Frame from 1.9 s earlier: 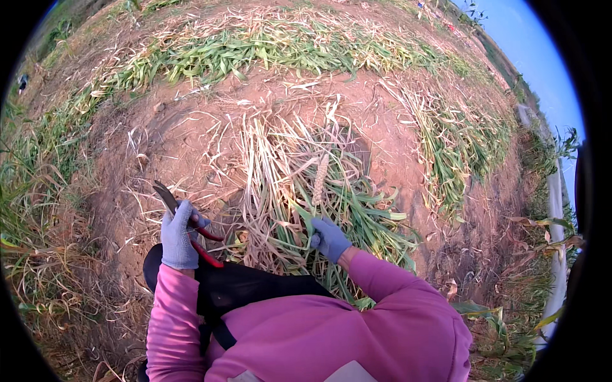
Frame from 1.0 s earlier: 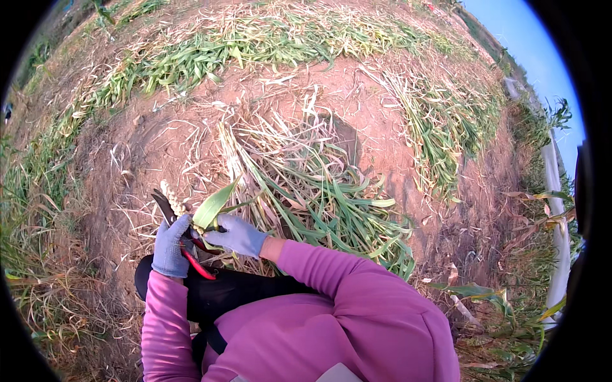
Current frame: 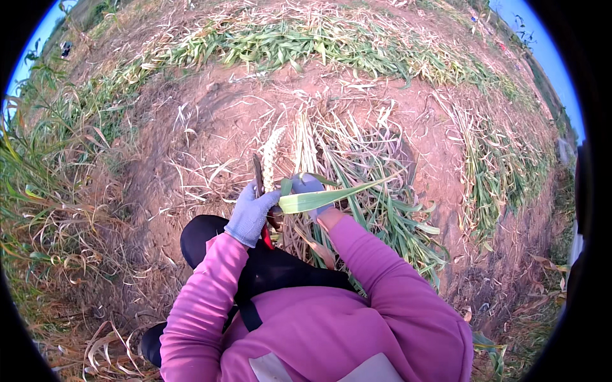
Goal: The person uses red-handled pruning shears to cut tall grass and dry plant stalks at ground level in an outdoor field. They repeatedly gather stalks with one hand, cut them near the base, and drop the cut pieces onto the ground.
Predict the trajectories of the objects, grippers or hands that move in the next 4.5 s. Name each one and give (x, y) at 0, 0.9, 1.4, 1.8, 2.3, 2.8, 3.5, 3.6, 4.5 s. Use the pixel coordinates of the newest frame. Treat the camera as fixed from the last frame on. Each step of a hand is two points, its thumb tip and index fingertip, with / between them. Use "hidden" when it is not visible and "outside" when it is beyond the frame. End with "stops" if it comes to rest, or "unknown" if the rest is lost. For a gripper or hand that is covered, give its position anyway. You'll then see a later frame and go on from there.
red-handled pruning shears: (262, 202) (232, 191) (214, 203) (213, 202) (218, 197) (224, 197) (116, 292) (120, 298) (139, 296)
pale millet seed head: (271, 158) (223, 148) (247, 153) (306, 168) hidden hidden hidden hidden hidden
handful of cut stalks: hidden hidden hidden hidden hidden (303, 161) (303, 197) (302, 201) (325, 196)
left hand: (274, 193)/(272, 192) (246, 182)/(247, 172) (211, 183)/(218, 182) (213, 185)/(222, 185) (218, 183)/(226, 180) (223, 179)/(231, 179) (90, 277)/(97, 270) (102, 290)/(110, 283) (119, 286)/(129, 282)
right hand: (294, 185)/(295, 184) (250, 200)/(247, 171) (269, 183)/(271, 173) (314, 184)/(315, 188) (322, 112)/(330, 107) (327, 217)/(329, 212) (302, 243)/(321, 232) (301, 244)/(317, 234) (343, 239)/(355, 218)

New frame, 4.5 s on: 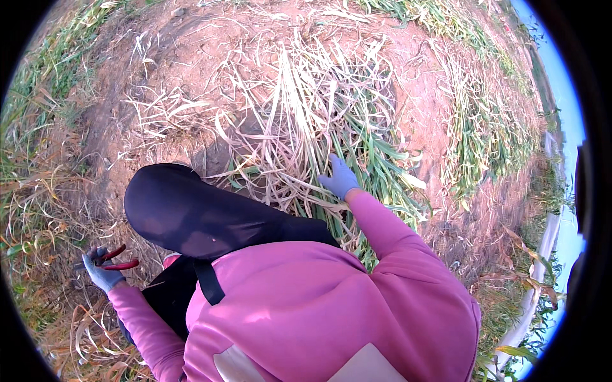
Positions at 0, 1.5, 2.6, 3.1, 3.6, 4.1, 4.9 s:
red-handled pruning shears: (105, 262) (107, 269) (121, 176) (121, 176) (160, 150) (178, 116) (229, 121)
small millet stalk tip with green leaf: hidden hidden (152, 185) (148, 178) (193, 147) (209, 126) (256, 109)
left hand: (84, 256)/(93, 248) (86, 259)/(96, 257) (145, 187)/(125, 165) (143, 175)/(127, 161) (174, 151)/(159, 130) (194, 129)/(179, 113) (241, 126)/(229, 111)
right hand: (323, 178)/(337, 155) (379, 154)/(384, 155) (145, 174)/(139, 157) (147, 171)/(145, 156) (184, 136)/(178, 120) (214, 126)/(217, 122) (263, 105)/(259, 97)

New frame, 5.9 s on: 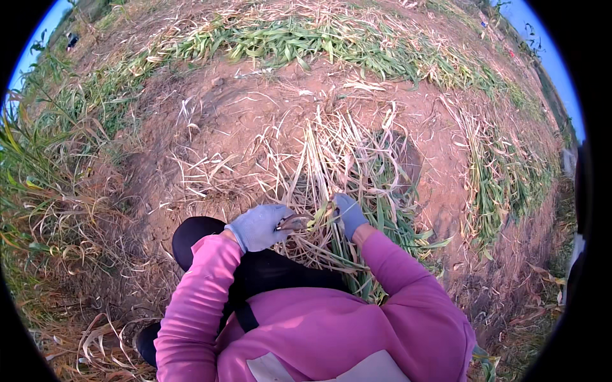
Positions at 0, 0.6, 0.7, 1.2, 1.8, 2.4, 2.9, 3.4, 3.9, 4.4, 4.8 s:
red-handled pruning shears: (285, 223) (263, 194) (262, 191) (227, 175) (207, 178) (134, 213) (126, 228) (134, 230) (139, 218) (135, 237) (139, 208)
left hand: (288, 233)/(291, 220) (270, 201)/(267, 181) (269, 199)/(265, 179) (234, 168)/(240, 163) (193, 180)/(183, 167) unknown
right hand: (335, 196)/(330, 198) (357, 113)/(358, 118) (354, 116)/(357, 122) (243, 218)/(247, 166) (205, 204)/(210, 181) (127, 238)/(130, 225) (128, 230)/(128, 235) (129, 233)/(135, 237) (133, 220)/(140, 224) (132, 244)/(137, 245) (133, 217)/(136, 222)

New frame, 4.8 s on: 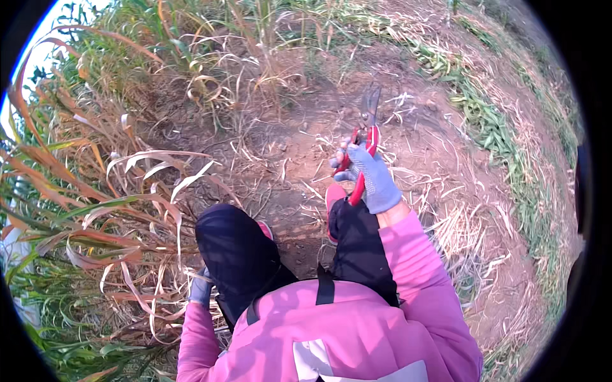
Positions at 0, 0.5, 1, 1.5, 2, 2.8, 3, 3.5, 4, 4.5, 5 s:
red-handled pruning shears: (363, 143) (467, 246) (416, 144) (262, 169) (246, 202) (225, 243) (227, 244) (226, 236) (220, 246) (247, 250) (231, 254)
bunch of tall stalks with dry orange leaves: (100, 215) (100, 215) (100, 215) (100, 215) (133, 210) (124, 216) (120, 217) (122, 226) (122, 217) (117, 232) (117, 226)
left hand: (209, 265)/(215, 263) (228, 206)/(239, 210) (165, 222)/(189, 220) (161, 267)/(150, 261) (151, 202)/(141, 206) (150, 218)/(146, 216) (144, 216)/(142, 215) (130, 226)/(132, 225) (137, 221)/(141, 220) (128, 228)/(132, 229) (134, 219)/(138, 217)
right hand: (353, 144)/(344, 146) (465, 232)/(461, 234) (429, 136)/(394, 136) (246, 163)/(251, 170) (238, 212)/(251, 205) (232, 246)/(232, 233) (232, 244)/(235, 234) (235, 234)/(232, 225) (221, 237)/(221, 236) (253, 249)/(252, 238) (234, 251)/(235, 246)

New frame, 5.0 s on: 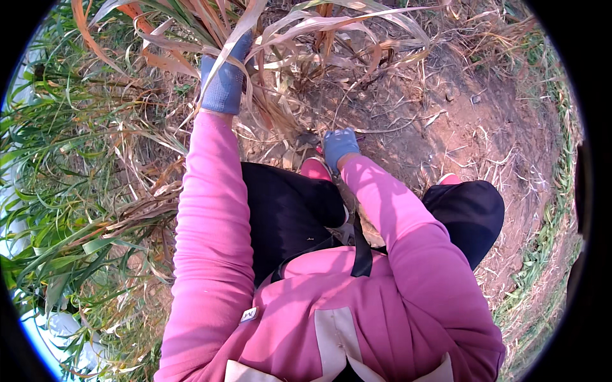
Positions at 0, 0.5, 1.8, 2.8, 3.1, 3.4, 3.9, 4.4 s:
red-handled pruning shears: (320, 146) (368, 130) (327, 95) (326, 102) (310, 100) (323, 117) (408, 66) (547, 260)
bunch of tall stalks with dry orange leaves: (228, 50) (224, 45) (246, 33) (247, 35) (266, 36) (240, 30) (248, 0) (503, 133)
left hand: (239, 33)/(244, 32) (244, 47)/(241, 38) (260, 34)/(257, 34) (260, 36)/(258, 36) (278, 37)/(276, 33) (252, 24)/(250, 24) (265, 2)/outside (478, 85)/(488, 82)
right hand: (329, 147)/(332, 141) (369, 148)/(381, 140) (335, 98)/(340, 86) (333, 107)/(337, 90) (315, 99)/(316, 88) (329, 119)/(335, 113) (395, 69)/(407, 65) (523, 263)/(558, 248)

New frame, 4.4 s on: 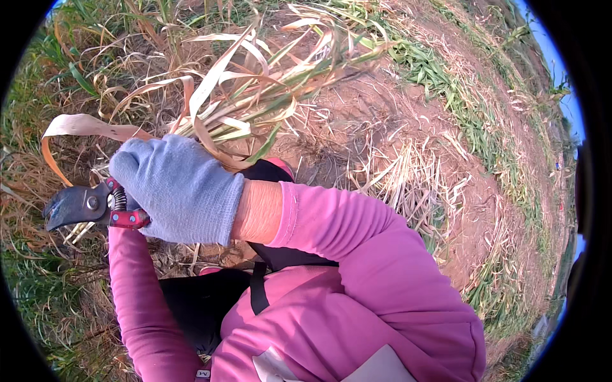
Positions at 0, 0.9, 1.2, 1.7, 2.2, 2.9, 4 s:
red-handled pruning shears: (117, 204) (354, 190) (386, 203) (463, 265) (421, 191) (171, 144) (219, 156)
bunch of tall stalks with dry orange leaves: (196, 129) (324, 182) (362, 189) (444, 282) (395, 208) hidden hidden
left hand: (137, 162)/(139, 151) (313, 138)/(321, 135) (346, 160)/(374, 142) (227, 139)/(230, 128) (154, 196)/(150, 186) (166, 299)/(171, 287) (203, 331)/(212, 330)
right hand: (139, 215)/(135, 168) (343, 210)/(335, 193) (378, 216)/(376, 200) (454, 267)/(464, 270) (413, 186)/(418, 183) (163, 143)/(161, 155) (204, 156)/(217, 159)

